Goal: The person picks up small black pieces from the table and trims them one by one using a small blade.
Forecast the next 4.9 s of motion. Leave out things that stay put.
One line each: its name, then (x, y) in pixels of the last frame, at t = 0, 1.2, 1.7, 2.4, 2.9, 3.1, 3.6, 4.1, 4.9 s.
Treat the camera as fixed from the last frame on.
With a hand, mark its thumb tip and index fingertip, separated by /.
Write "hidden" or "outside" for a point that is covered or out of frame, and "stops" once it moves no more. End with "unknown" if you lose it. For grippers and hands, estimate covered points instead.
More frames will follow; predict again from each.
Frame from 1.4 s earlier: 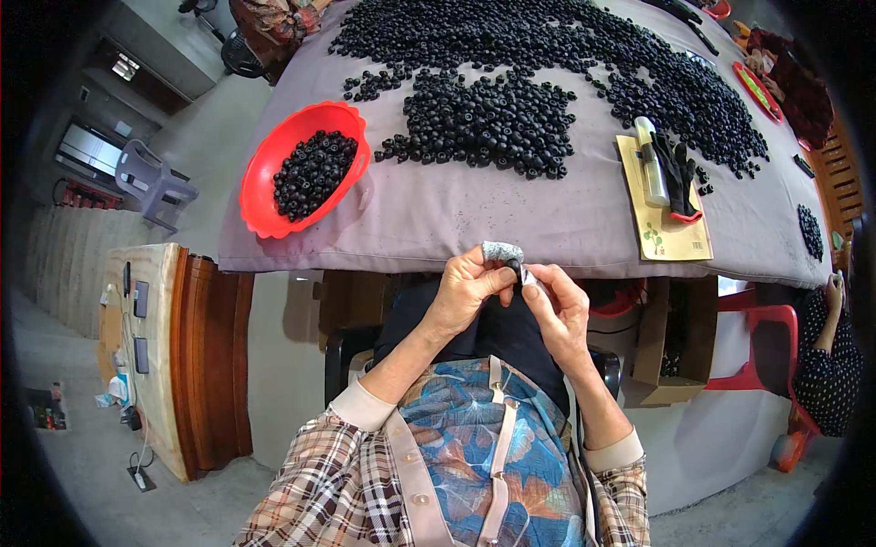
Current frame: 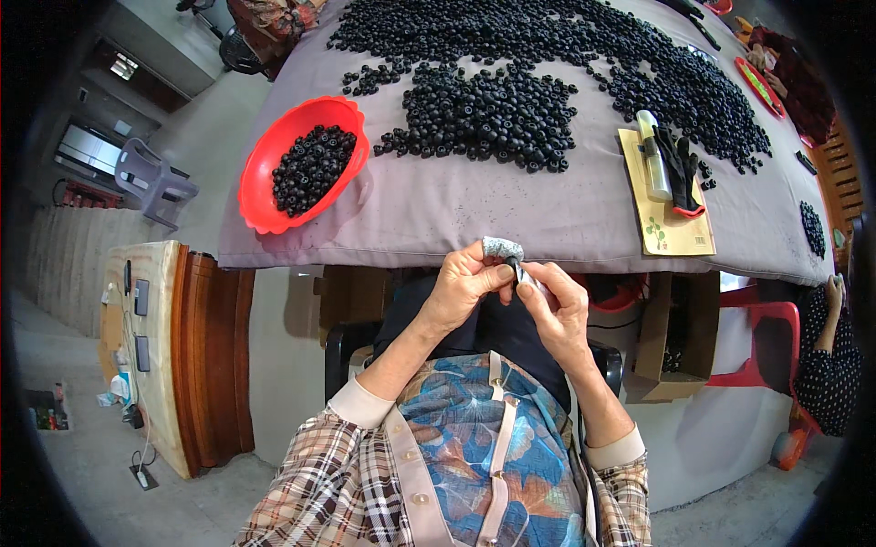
small metal trimming blade: (523, 275) (519, 279) (531, 273) (550, 269) (522, 278) (521, 278) (520, 277) (516, 277) (555, 271)
left hand: (510, 265)/(517, 257) (511, 276)/(518, 269) (512, 273)/(521, 261) (518, 276)/(528, 266) (508, 267)/(516, 257) (506, 269)/(515, 259) (506, 270)/(514, 260) (506, 273)/(513, 266) (530, 282)/(540, 271)
right hand: (522, 284)/(520, 269) (518, 292)/(518, 280) (531, 284)/(525, 272) (536, 274)/(533, 278) (520, 289)/(522, 269) (518, 290)/(520, 270) (519, 289)/(517, 272) (518, 286)/(514, 275) (536, 271)/(545, 282)

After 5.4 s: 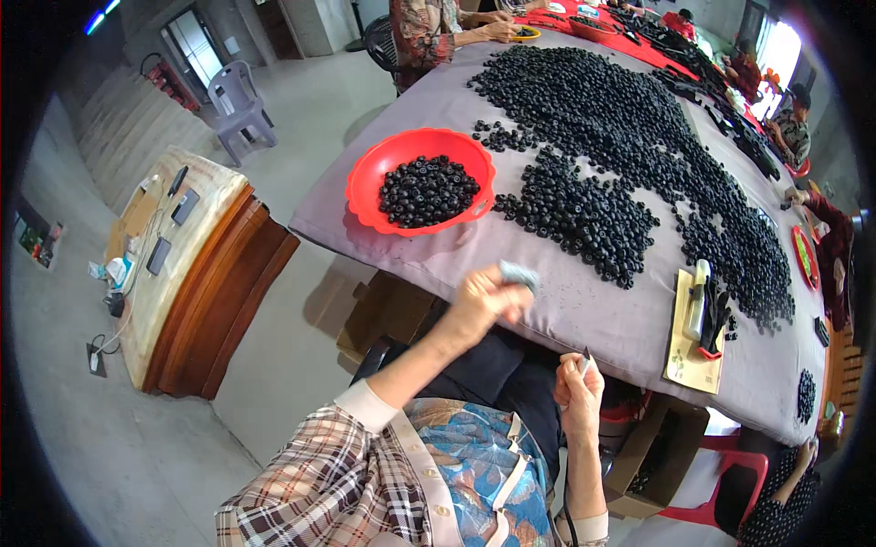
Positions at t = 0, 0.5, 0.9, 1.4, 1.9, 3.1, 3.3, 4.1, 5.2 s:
small black plastic piece: hidden hidden hidden hidden (526, 252) (571, 356) (569, 360) (570, 346) (572, 347)
left hand: (525, 293)/(533, 280) (517, 241)/(516, 227) (533, 227)/(529, 212) (523, 239)/(525, 232) (528, 260)/(531, 248) (568, 353)/(573, 354) (563, 359)/(566, 358) (563, 336)/(568, 340) (567, 346)/(576, 344)

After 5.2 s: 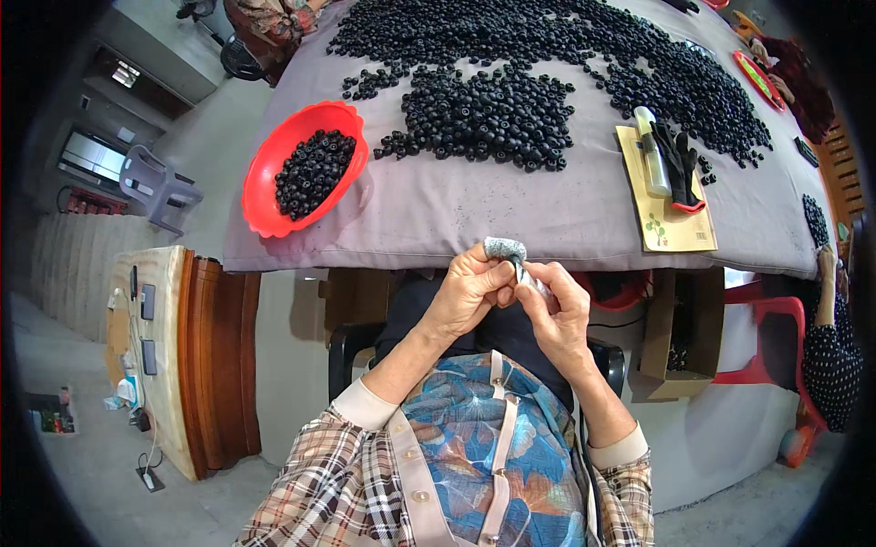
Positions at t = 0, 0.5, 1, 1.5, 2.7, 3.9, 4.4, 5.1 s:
left hand: (507, 262)/(518, 256) (506, 262)/(517, 257) (508, 265)/(519, 259) (507, 267)/(517, 264) (508, 267)/(519, 261) (506, 267)/(517, 263) (304, 169)/(309, 170) (457, 157)/(448, 144)

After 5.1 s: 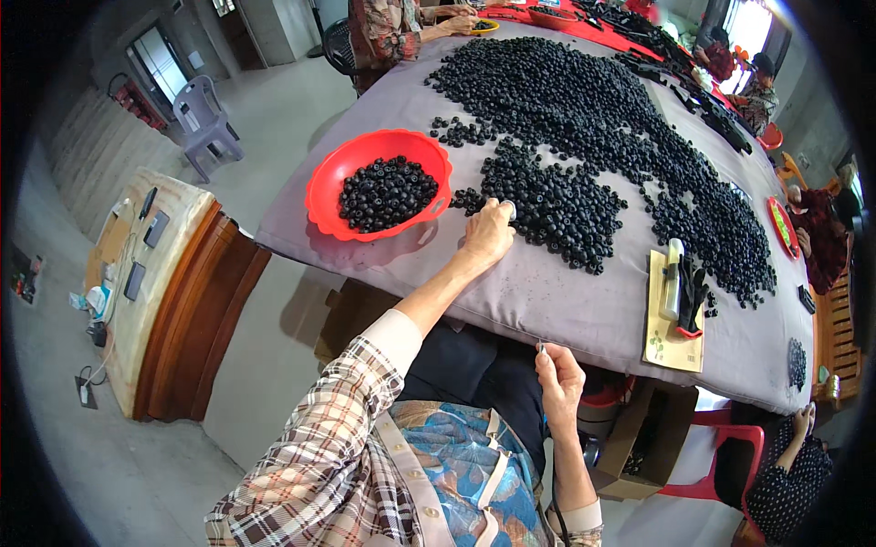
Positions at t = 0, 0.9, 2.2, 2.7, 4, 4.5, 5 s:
small metal trimming blade: (543, 351) (565, 354) (559, 374) (549, 359) stops
left hand: (512, 233)/(509, 218) (545, 342)/(554, 336) (542, 346)/(553, 344) (538, 341)/(547, 336) stops
right hand: (542, 354)/(538, 352) (553, 351)/(562, 342) (545, 368)/(557, 355) (542, 367)/(552, 352) stops

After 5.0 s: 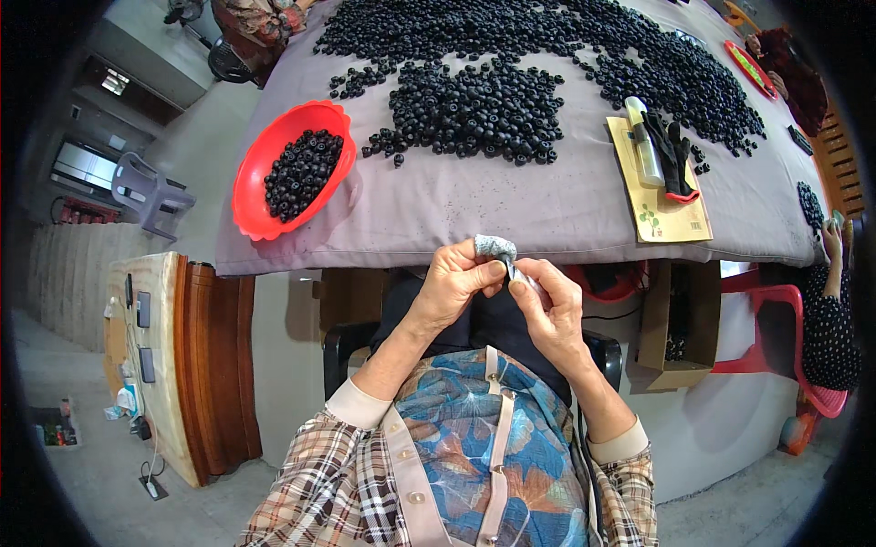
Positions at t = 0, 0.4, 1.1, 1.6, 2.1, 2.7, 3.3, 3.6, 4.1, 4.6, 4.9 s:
small metal trimming blade: (517, 275) (517, 275) (527, 264) (544, 260) (535, 272) (519, 273) (522, 273) (524, 269) (520, 274) (550, 280) (544, 291)
small black plastic piece: (505, 260) (505, 261) (511, 259) (528, 270) (511, 258) (510, 259) (512, 261) (513, 258) (510, 260) (520, 265) hidden
left hand: (501, 264)/(509, 255) (504, 265)/(511, 259) (507, 264)/(514, 255) (524, 276)/(532, 268) (504, 262)/(515, 250) (501, 263)/(513, 249) (506, 264)/(516, 254) (504, 262)/(515, 255) (502, 263)/(514, 253) (508, 261)/(517, 260) (509, 264)/(514, 274)
right hand: (515, 284)/(516, 269) (514, 283)/(514, 273) (527, 273)/(522, 267) (530, 265)/(534, 274) (529, 281)/(534, 262) (516, 287)/(521, 266) (519, 285)/(521, 266) (522, 280)/(518, 266) (516, 286)/(520, 269) (530, 276)/(532, 258) (526, 279)/(525, 261)

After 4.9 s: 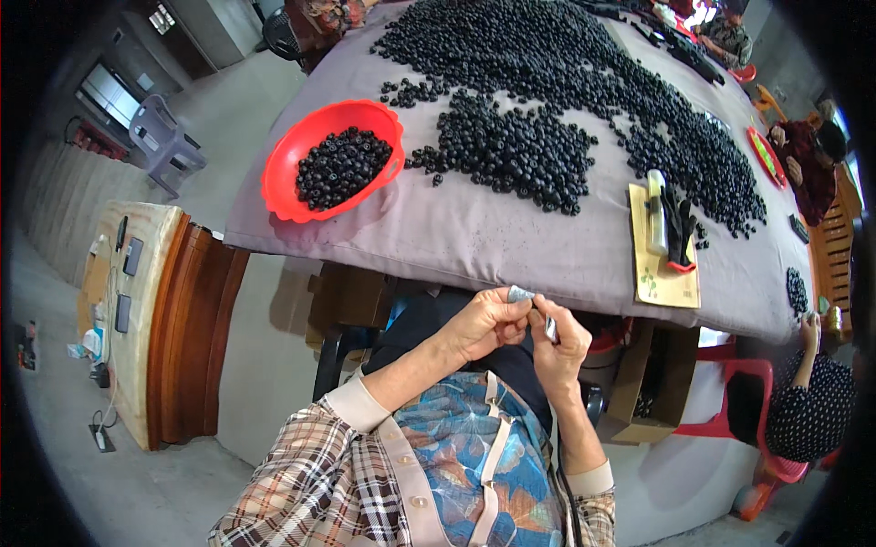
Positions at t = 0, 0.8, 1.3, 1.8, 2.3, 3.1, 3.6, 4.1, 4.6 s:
small metal trimming blade: (550, 327) (550, 317) (547, 318) (548, 322) (545, 330) (533, 320) (528, 316) stops
left hand: (524, 297)/(526, 307) (397, 180)/(380, 182) (447, 183)/(439, 177) (520, 295)/(522, 301) (516, 309)/(525, 311) (515, 303)/(527, 296) stops
right hand: (536, 313)/(540, 297) (531, 309)/(530, 310) (530, 308)/(531, 309) (532, 312)/(540, 292) (525, 319)/(532, 304) stops

